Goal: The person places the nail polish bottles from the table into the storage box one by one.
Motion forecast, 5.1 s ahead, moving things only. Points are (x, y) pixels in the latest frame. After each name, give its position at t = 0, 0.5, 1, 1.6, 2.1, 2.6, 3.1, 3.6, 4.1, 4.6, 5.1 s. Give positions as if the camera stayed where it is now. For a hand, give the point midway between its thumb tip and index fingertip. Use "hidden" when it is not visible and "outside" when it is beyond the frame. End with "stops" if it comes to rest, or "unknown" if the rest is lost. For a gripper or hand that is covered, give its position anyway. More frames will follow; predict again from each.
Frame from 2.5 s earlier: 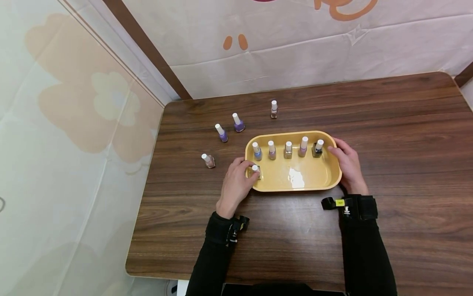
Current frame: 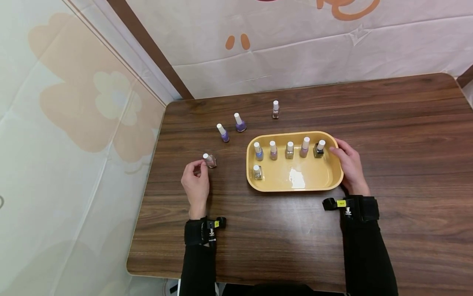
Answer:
pink nail polish bottle: (210, 160) (209, 160) (210, 160) (210, 160) (209, 160) (210, 161) (210, 161) (211, 160) (215, 159) (219, 158) (224, 158)
left hand: (194, 162) (196, 160) (199, 158) (199, 158) (200, 158) (200, 158) (200, 158) (201, 157) (205, 157) (210, 156) (215, 156)

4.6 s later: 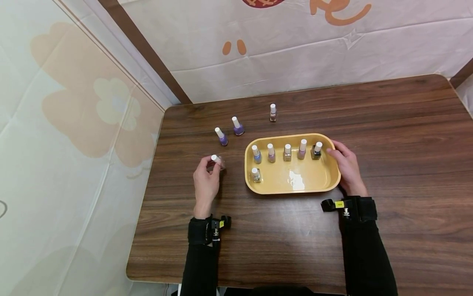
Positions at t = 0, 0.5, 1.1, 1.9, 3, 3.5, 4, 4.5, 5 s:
pink nail polish bottle: (218, 161) (223, 161) (231, 160) (244, 160) (262, 164) (266, 166) (269, 168) (271, 170) (273, 172)
left hand: (208, 160) (214, 159) (222, 158) (235, 159) (253, 162) (257, 164) (260, 166) (262, 169) (264, 169)

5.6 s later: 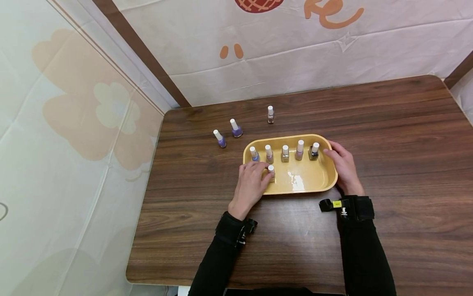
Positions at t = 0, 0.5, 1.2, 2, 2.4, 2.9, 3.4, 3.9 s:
left hand: (262, 170) (262, 171) (262, 171) (261, 172) (261, 172) (261, 170) (261, 168) (242, 156)

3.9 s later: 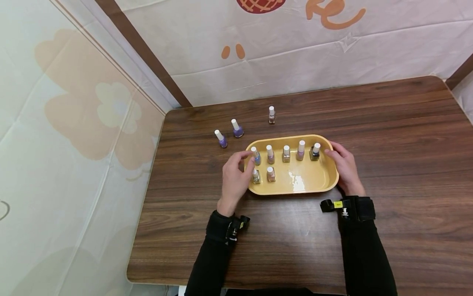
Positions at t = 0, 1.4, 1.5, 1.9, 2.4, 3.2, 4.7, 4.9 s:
left hand: (243, 156) (209, 141) (209, 140) (209, 138) (212, 136) stops

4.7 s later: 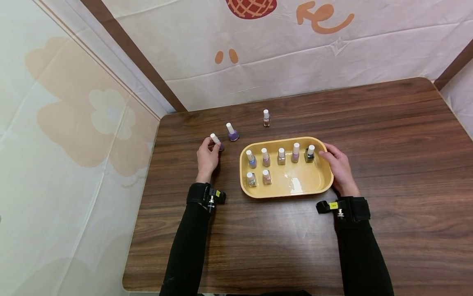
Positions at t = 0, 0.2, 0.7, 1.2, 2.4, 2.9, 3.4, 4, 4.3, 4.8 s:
purple nail polish bottle: (217, 142) (217, 142) (217, 143) (218, 143) (221, 143) (223, 143) (226, 144) (228, 144) (229, 144) (232, 145)
left hand: (209, 141) (209, 141) (209, 141) (209, 141) (213, 141) (216, 141) (218, 142) (221, 143) (221, 143) (225, 146)

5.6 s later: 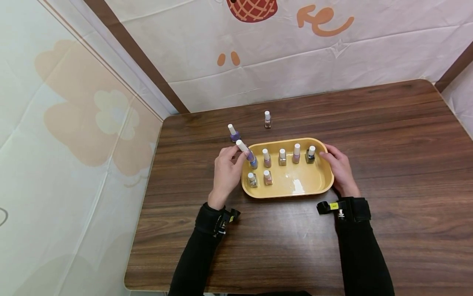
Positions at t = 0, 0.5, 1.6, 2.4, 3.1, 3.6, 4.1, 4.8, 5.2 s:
purple nail polish bottle: (245, 150) (254, 155) (273, 163) (278, 167) (281, 171) (283, 172) stops
left hand: (238, 150) (247, 155) (266, 166) (270, 170) (272, 172) (274, 174) stops

